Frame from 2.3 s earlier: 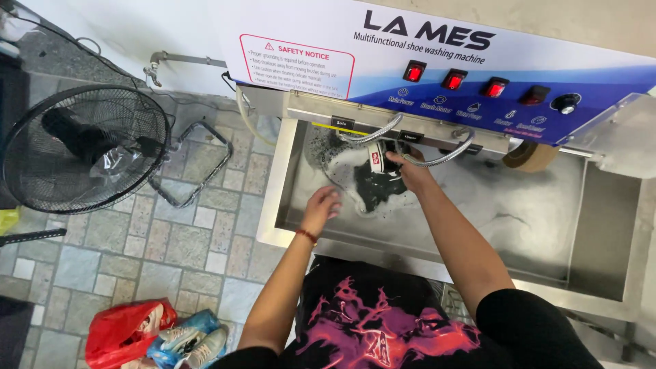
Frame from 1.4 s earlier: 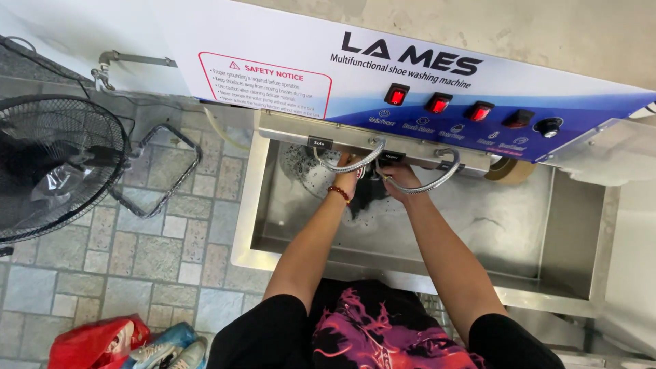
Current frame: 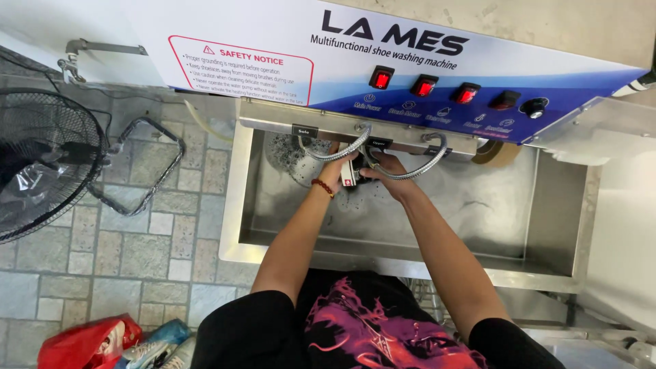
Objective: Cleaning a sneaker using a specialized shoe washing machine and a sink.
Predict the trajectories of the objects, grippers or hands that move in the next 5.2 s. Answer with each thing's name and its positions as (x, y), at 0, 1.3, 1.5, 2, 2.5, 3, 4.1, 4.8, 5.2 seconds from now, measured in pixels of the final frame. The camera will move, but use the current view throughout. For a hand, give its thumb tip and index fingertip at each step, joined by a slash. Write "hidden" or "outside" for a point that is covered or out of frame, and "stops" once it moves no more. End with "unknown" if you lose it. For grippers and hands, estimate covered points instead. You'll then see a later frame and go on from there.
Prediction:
black and white sneaker: (358, 168) (355, 184) (354, 187) (352, 188) (348, 208) (356, 185) (346, 189) (401, 237) (452, 245)
left hand: (355, 157)/(347, 140) (353, 194)/(339, 161) (336, 168)/(345, 160) (334, 161)/(351, 159) (331, 184)/(347, 185) (336, 155)/(352, 154) (359, 201)/(329, 168) (394, 258)/(414, 229) (382, 239)/(388, 218)
right hand: (361, 174)/(360, 158) (359, 193)/(356, 176) (350, 207)/(352, 187) (364, 190)/(378, 164) (366, 218)/(366, 207) (381, 180)/(382, 176) (442, 237)/(443, 225) (392, 262)/(401, 208) (443, 263)/(479, 230)

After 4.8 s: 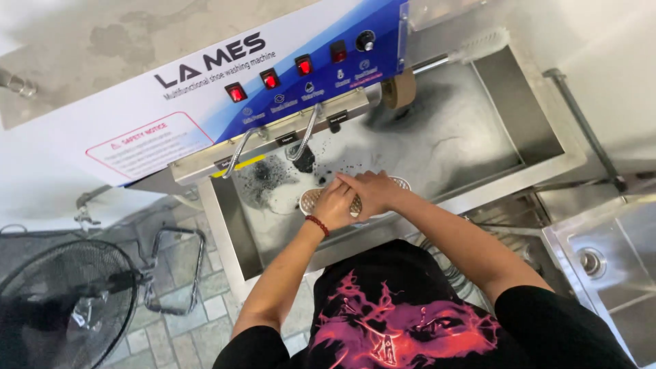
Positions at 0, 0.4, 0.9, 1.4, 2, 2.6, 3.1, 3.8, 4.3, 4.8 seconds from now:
black and white sneaker: (354, 199) (400, 181) (486, 143) (518, 101) (541, 87) (545, 59) (519, 44) (463, 69) (463, 64) (463, 62)
left hand: (360, 220)/(360, 187) (339, 209)/(332, 189) (415, 168)/(410, 149) (502, 118)/(507, 93) (499, 114)/(508, 100) (529, 87)/(528, 69) (505, 65)/(498, 53) (451, 83)/(446, 81) (447, 81)/(443, 77) (451, 78)/(447, 75)
right hand: (356, 223)/(339, 175) (401, 201)/(413, 155) (499, 153)/(488, 141) (517, 129)/(498, 114) (550, 115)/(537, 79) (555, 56)/(551, 39) (512, 34)/(505, 15) (480, 62)/(471, 56) (481, 56)/(474, 53) (487, 54)/(475, 50)

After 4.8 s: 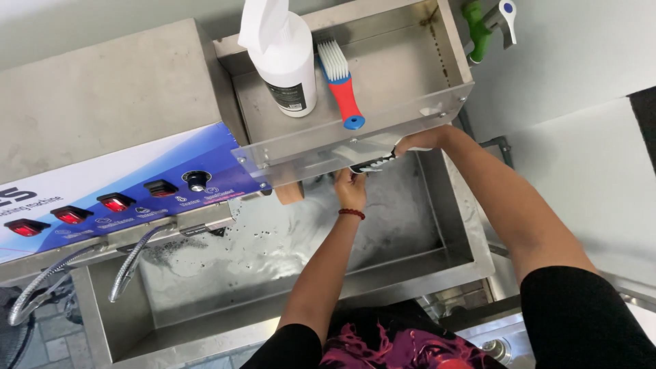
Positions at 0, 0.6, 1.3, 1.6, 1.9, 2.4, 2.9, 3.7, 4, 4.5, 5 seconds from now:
black and white sneaker: (377, 155) (388, 147) (391, 146) (391, 144) (389, 143) (398, 153) (400, 150) stops
left hand: (363, 170)/(358, 166) (341, 221)/(338, 211) (364, 184)/(357, 169) (362, 150)/(369, 146) (374, 152)/(375, 146) (380, 177)/(378, 170) (374, 175)/(370, 171) (385, 172)/(375, 166) (387, 155)/(379, 147) (392, 172)/(389, 176) (378, 158)/(370, 148)
right hand: (399, 156)/(393, 141) (409, 152)/(399, 133) (418, 147)/(403, 125) (415, 146)/(403, 133) (412, 147)/(400, 131) (416, 145)/(403, 127) (405, 134)/(399, 118) stops

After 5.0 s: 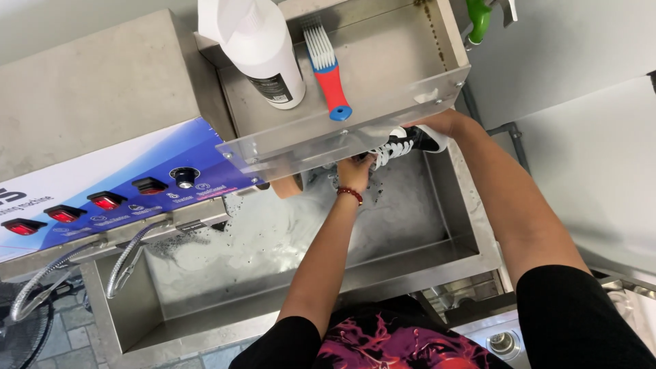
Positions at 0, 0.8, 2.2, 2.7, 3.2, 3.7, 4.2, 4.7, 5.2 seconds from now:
black and white sneaker: (402, 144) (406, 145) (422, 153) (444, 160) (437, 206) (371, 243) (346, 314) (421, 232) (395, 166)
left hand: (375, 154)/(367, 144) (378, 167)/(375, 155) (385, 151)/(374, 139) (421, 179)/(405, 153) (419, 226)/(421, 208) (335, 287)/(341, 286) (281, 333)/(285, 341) (391, 229)/(398, 220) (365, 177)/(362, 166)
right hand: (404, 127)/(401, 111) (408, 119)/(403, 114) (428, 127)/(417, 138) (463, 174)/(451, 164) (453, 237)/(434, 223) (396, 278)/(383, 251) (353, 332)/(352, 285) (452, 223)/(438, 206) (407, 152)/(418, 126)

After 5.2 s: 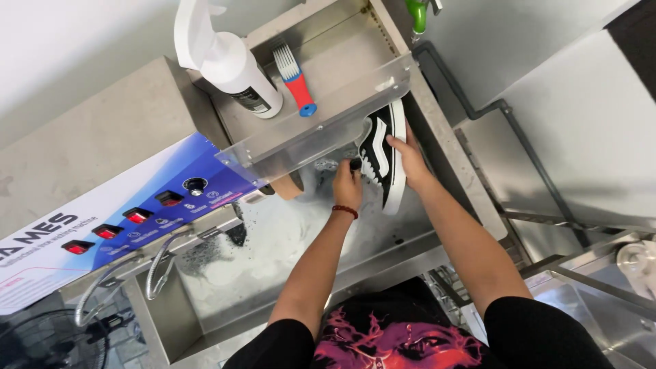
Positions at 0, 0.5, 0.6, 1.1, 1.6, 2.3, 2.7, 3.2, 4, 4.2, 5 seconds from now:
black and white sneaker: (382, 154) (378, 156) (381, 156) (380, 160) (378, 155) (379, 151) (377, 148) (370, 137) (376, 143) (373, 143) (370, 159)
left hand: (358, 169)/(354, 160) (349, 172)/(342, 157) (348, 185)/(337, 166) (263, 289)/(252, 277) (246, 306)/(238, 298) (254, 303)/(247, 297) (251, 306)/(245, 299) (254, 303)/(248, 297) (288, 270)/(284, 261) (358, 202)/(338, 177) (347, 172)/(351, 172)
right hand: (388, 139)/(396, 115) (380, 150)/(402, 123) (380, 151)/(403, 124) (375, 158)/(402, 123) (378, 153)/(400, 119) (373, 124)/(386, 105) (375, 125)/(387, 108) (369, 155)/(367, 119) (370, 140)/(367, 116) (369, 138)/(366, 110) (372, 112)/(377, 102)

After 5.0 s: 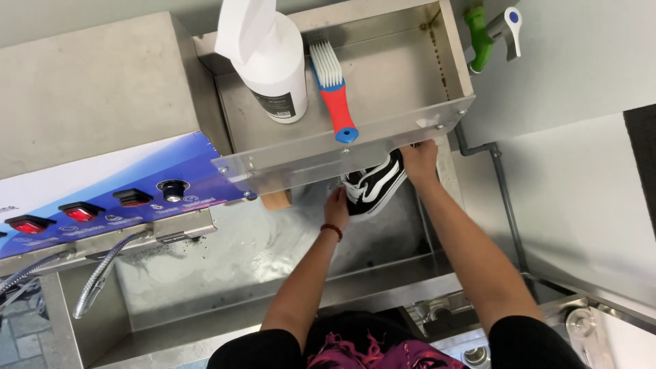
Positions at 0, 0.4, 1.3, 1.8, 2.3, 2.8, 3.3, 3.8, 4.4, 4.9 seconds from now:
black and white sneaker: (375, 182) (391, 191) (387, 192) (384, 189) (394, 177) (409, 183) (393, 188) (400, 180) (406, 160) (387, 156)
left hand: (344, 187)/(346, 187) (365, 207)/(374, 205) (370, 202)/(377, 206) (352, 202)/(362, 203) (364, 190)/(371, 189) (393, 196)/(405, 195) (388, 203)/(382, 186) (409, 187)/(386, 169) (386, 152)/(376, 147) (365, 157)/(373, 148)
right hand: (396, 137)/(403, 127) (400, 128)/(402, 122) (383, 140)/(387, 127) (390, 131)/(386, 122) (394, 124)/(392, 113) (415, 110)/(408, 105) (409, 142)/(403, 129) (402, 153)/(409, 132) (400, 119)/(398, 110) (400, 130)/(397, 116)

